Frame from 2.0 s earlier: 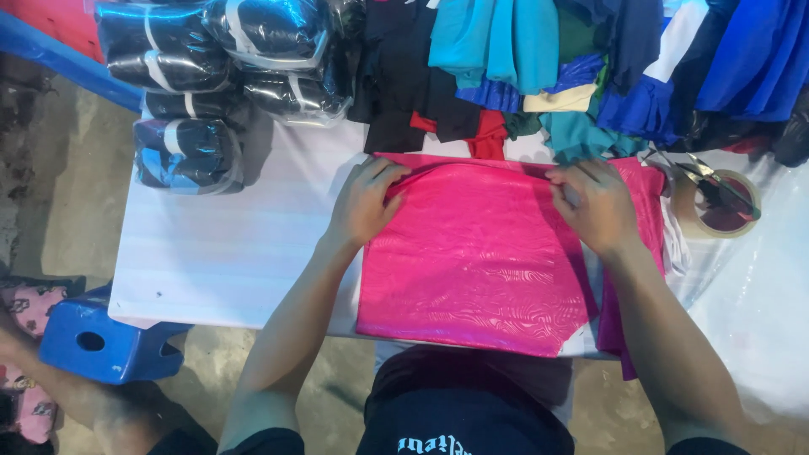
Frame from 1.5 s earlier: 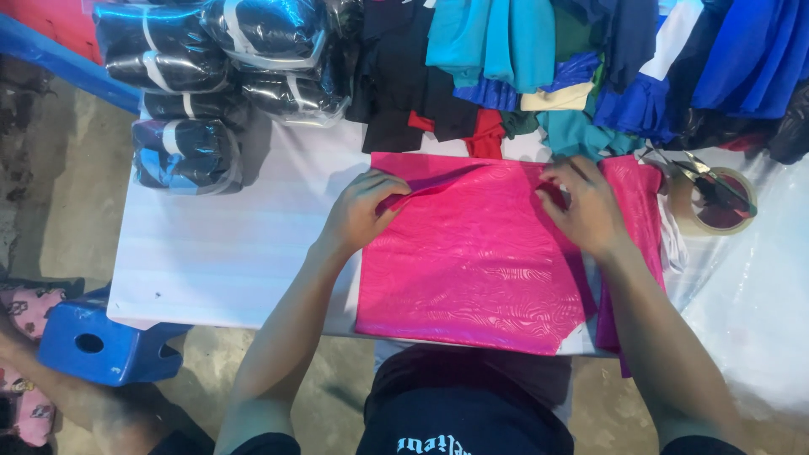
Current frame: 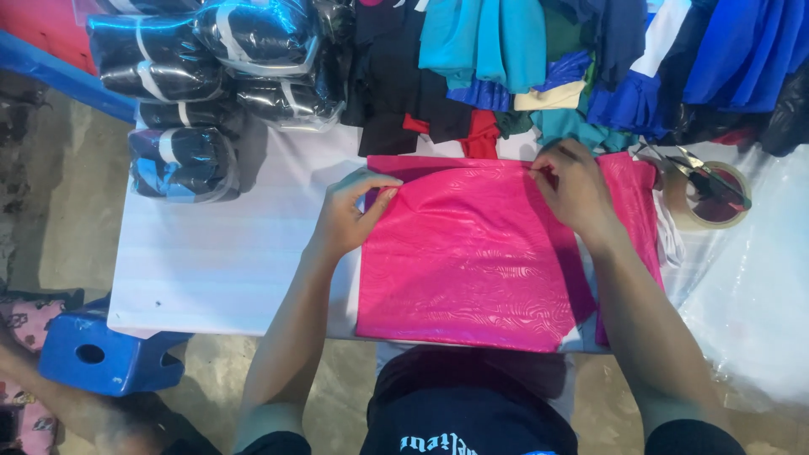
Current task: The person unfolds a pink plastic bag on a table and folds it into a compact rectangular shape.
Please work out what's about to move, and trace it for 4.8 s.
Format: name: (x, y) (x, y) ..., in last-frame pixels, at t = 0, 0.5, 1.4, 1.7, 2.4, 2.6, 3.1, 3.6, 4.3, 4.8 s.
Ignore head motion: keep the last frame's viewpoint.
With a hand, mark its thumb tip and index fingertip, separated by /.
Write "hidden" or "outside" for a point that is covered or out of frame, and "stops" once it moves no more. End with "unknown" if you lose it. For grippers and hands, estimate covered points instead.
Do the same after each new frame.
shiny pink plastic bag: (470, 255) (466, 256) (469, 238) (468, 237) (470, 248) stops
left hand: (391, 190)/(401, 187) (364, 211)/(369, 199) (364, 159)/(367, 144) (395, 277)/(393, 258) (369, 338)/(378, 322) (370, 339)/(378, 327) (375, 342)/(376, 334) (380, 349)/(376, 336) (558, 279)/(573, 267) (573, 288)/(595, 279)
right hand: (534, 175)/(532, 168) (566, 224)/(574, 214) (551, 159)/(558, 145) (535, 272)/(529, 250) (530, 347)/(532, 339) (532, 352)/(531, 341) (532, 352)/(526, 340) (530, 355)/(528, 342) (557, 346)/(552, 366) (550, 344)/(546, 362)

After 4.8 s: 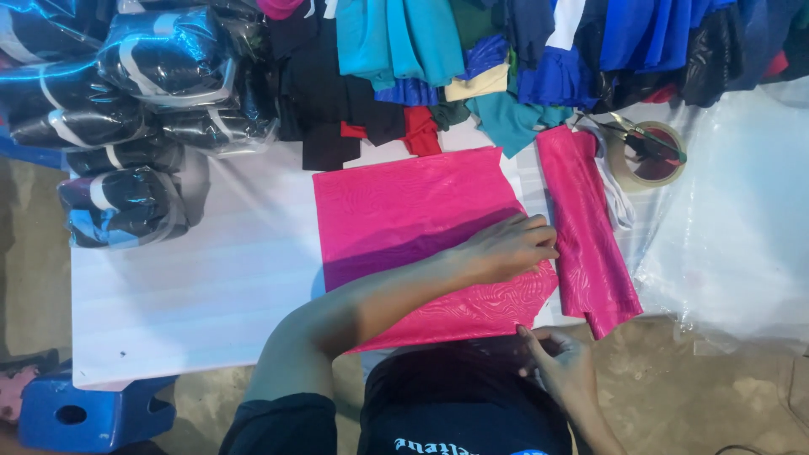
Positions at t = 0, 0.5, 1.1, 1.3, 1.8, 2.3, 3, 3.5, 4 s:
shiny pink plastic bag: (430, 248) (429, 247) (421, 247) (420, 247) (420, 246) (418, 248) (416, 250) (417, 250) (415, 239)
left hand: (536, 267)/(554, 255) (542, 263)/(555, 267) (496, 275)/(502, 274) (484, 273)/(500, 272) (479, 279)/(492, 279) (484, 280)/(491, 283) (487, 338)/(498, 295) (480, 337)/(486, 308) (481, 300)/(488, 290)
right hand: (522, 326)/(521, 344) (521, 328)/(520, 344) (522, 328)/(531, 323) (522, 330)/(525, 314) (518, 335)/(522, 310) (521, 322)/(528, 301) (523, 334)/(509, 307) (519, 363)/(510, 302) (506, 327)/(504, 283)

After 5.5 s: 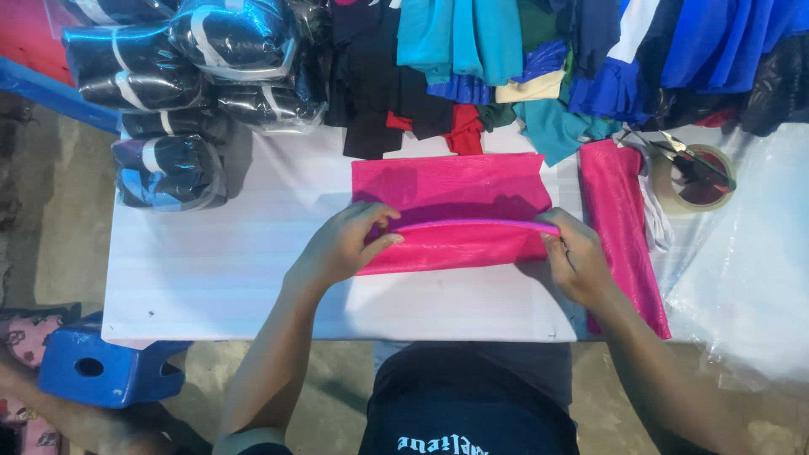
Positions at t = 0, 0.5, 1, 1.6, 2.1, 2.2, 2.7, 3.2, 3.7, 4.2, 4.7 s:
shiny pink plastic bag: (453, 215) (452, 216) (450, 216) (448, 204) (451, 201) stops
left hand: (394, 236)/(397, 218) (373, 247)/(377, 237) (367, 233)/(377, 223) (371, 178)/(370, 180) (375, 156)/(375, 161) (375, 156)/(374, 161) (525, 188)/(546, 163) (516, 224)/(518, 220) (511, 246)/(512, 244) (514, 242)/(519, 247) (528, 232)/(538, 228)
right hand: (544, 228)/(534, 233) (540, 274)/(523, 263) (552, 250)/(531, 246) (544, 180)/(533, 181) (535, 164)/(527, 164) (535, 163)/(529, 160) (526, 179)/(539, 163) (571, 205)/(559, 166) (534, 235)/(536, 228) (518, 228)/(522, 207) (519, 250)/(519, 238)

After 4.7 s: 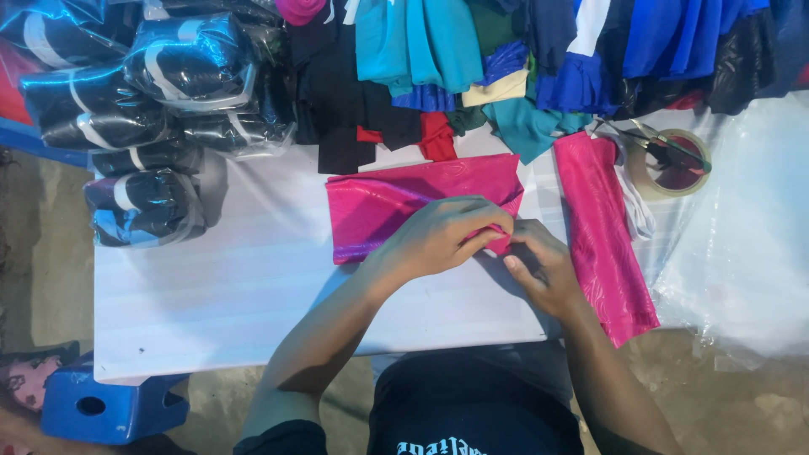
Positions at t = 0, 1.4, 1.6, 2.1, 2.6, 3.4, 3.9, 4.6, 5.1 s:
left hand: (502, 237)/(511, 232) (528, 160)/(533, 157) (523, 152)/(531, 152) (517, 151)/(529, 147) (520, 159)/(522, 158) (518, 153)/(520, 147) (360, 193)/(375, 179) (387, 220)/(384, 182) (398, 262)/(380, 196)
right hand: (498, 252)/(499, 241) (504, 229)/(530, 204) (506, 228)/(528, 207) (512, 228)/(524, 215) (515, 231)/(522, 219) (514, 234)/(512, 226) (483, 252)/(486, 238) (476, 217)/(483, 176) (472, 251)/(488, 177)

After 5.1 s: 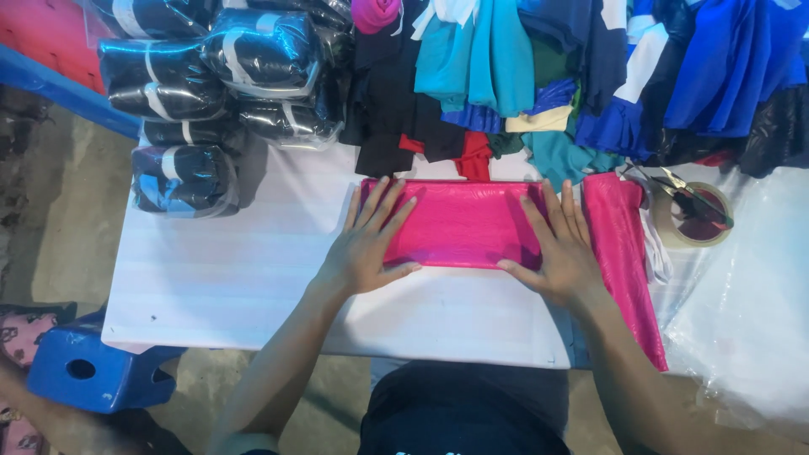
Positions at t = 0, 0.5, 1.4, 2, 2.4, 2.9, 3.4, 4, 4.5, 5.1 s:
shiny pink plastic bag: (455, 224) (455, 225) (456, 231) (472, 264) (471, 266) (476, 269) (476, 273) (478, 246) (487, 257) (475, 266)
left hand: (424, 265)/(418, 199) (367, 262)/(380, 253) (492, 222)/(508, 217) (571, 217)/(559, 222) (536, 207)/(557, 216) (557, 217)/(574, 220) (550, 245)/(565, 239) (498, 164)/(507, 161) (502, 189)/(510, 189) (436, 276)/(441, 282)
right hand: (497, 265)/(523, 197) (519, 281)/(523, 263) (515, 275)/(537, 279) (556, 287)/(570, 292) (560, 283)/(577, 271) (571, 276)/(587, 260) (569, 276)/(580, 256) (556, 192)/(552, 175) (562, 224)/(565, 213) (495, 310)/(496, 305)

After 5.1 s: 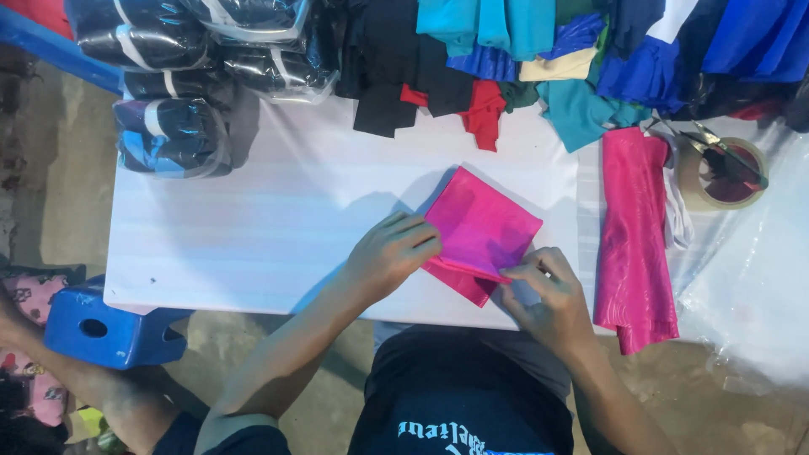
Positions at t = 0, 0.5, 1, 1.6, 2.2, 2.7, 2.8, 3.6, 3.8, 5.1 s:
shiny pink plastic bag: (480, 234) (474, 236) (478, 235) (476, 209) (478, 225) (472, 234) (472, 236) (475, 241) (475, 240) (465, 251)
left hand: (439, 244)/(444, 250) (425, 288)/(433, 263) (466, 187)/(473, 183) (448, 195)/(448, 128) (436, 201)/(456, 189) (431, 210)/(441, 206) (431, 217)/(441, 213) (421, 241)/(428, 240) (432, 258)/(443, 230) (441, 268)/(446, 229)
right hand: (501, 280)/(502, 275) (483, 304)/(485, 295) (528, 215)/(533, 206) (512, 211)/(532, 156) (522, 210)/(521, 196) (514, 224)/(514, 212) (512, 227)/(514, 215) (529, 230)/(524, 242) (530, 247)/(522, 246) (497, 255)/(493, 222)

